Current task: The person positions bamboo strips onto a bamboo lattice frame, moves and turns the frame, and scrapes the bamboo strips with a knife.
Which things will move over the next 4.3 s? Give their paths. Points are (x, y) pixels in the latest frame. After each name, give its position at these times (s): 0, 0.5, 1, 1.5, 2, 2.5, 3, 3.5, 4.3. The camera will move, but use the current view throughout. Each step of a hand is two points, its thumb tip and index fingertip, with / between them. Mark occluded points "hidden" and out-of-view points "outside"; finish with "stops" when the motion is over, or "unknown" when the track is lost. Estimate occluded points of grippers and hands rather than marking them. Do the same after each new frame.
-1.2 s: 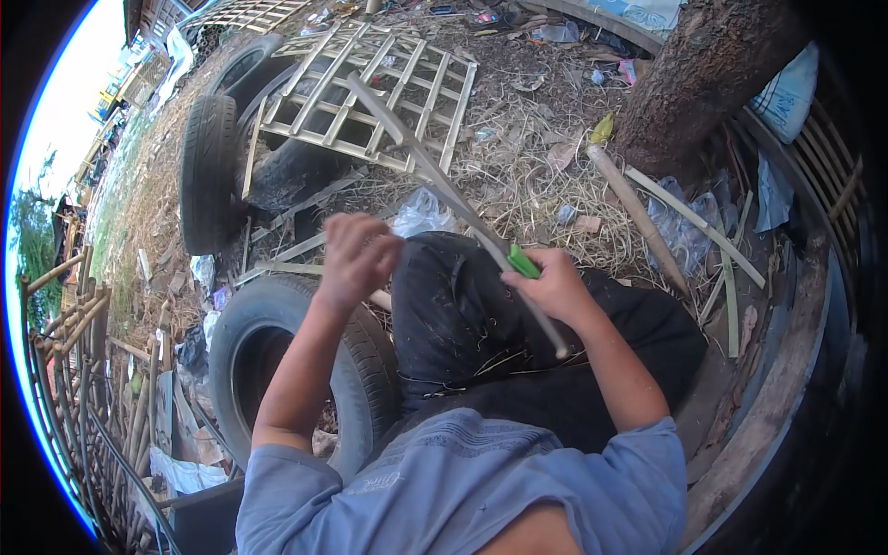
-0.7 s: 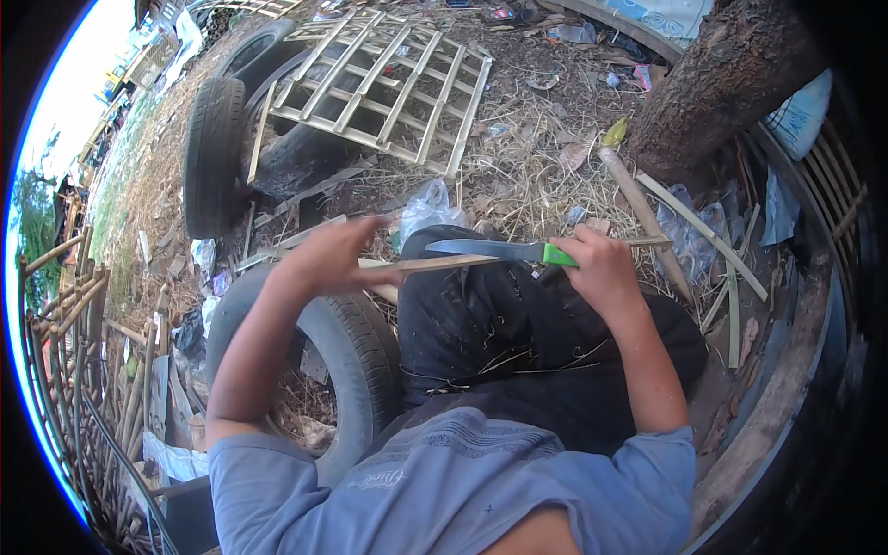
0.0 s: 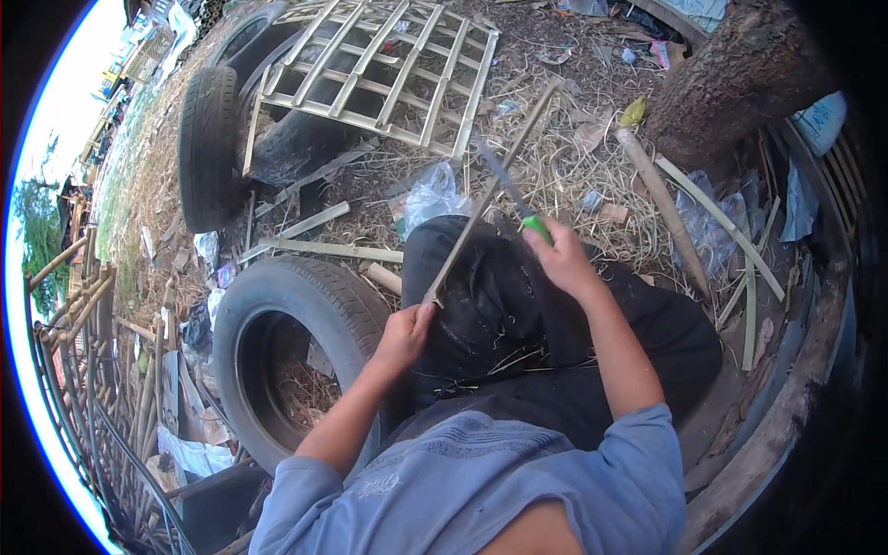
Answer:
long bamboo strip: (491, 191) (510, 215) stops
green-handled knife: (519, 203) (552, 165) (521, 212) (552, 180) (530, 193) (547, 191) (555, 165) (494, 223) (475, 251)
left hand: (432, 305)/(425, 326) (439, 317)/(420, 327) stops
right hand: (530, 229)/(533, 232) (562, 186)/(565, 201) (526, 237)/(533, 255) (556, 206)/(561, 226) (544, 217)/(548, 232) (556, 210)/(559, 228) (558, 194)/(562, 218) (518, 231)/(525, 249) (499, 260)/(508, 273)

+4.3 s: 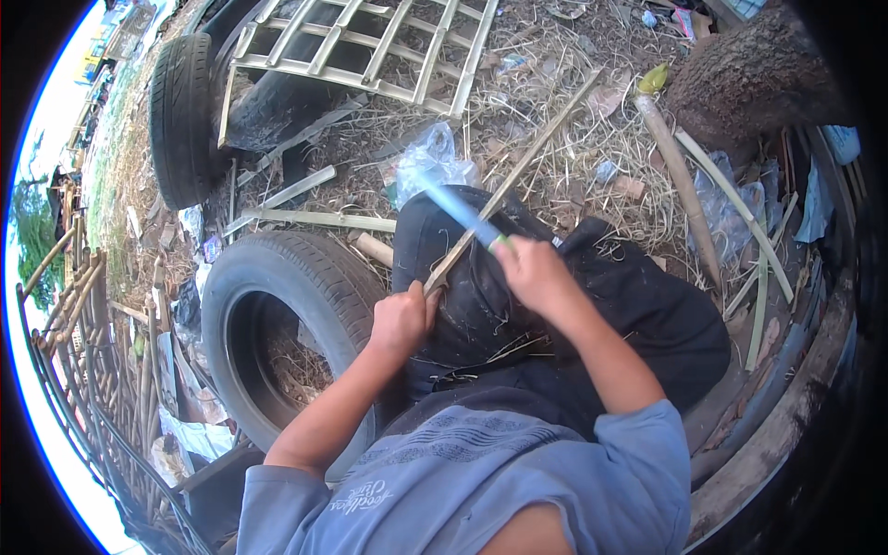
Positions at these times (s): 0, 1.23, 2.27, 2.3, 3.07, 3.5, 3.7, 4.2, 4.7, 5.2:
green-handled knife: (477, 226) (473, 256) (510, 238) (515, 228) (507, 194) (549, 173) (552, 182) (569, 141) (553, 157) (552, 159)
right hand: (505, 238)/(514, 252) (497, 281)/(504, 293) (522, 268)/(516, 275) (530, 259)/(523, 266) (528, 215)/(537, 231) (557, 203)/(557, 222) (559, 212)/(559, 230) (591, 168)/(586, 194) (583, 179)/(579, 206) (585, 184)/(582, 208)

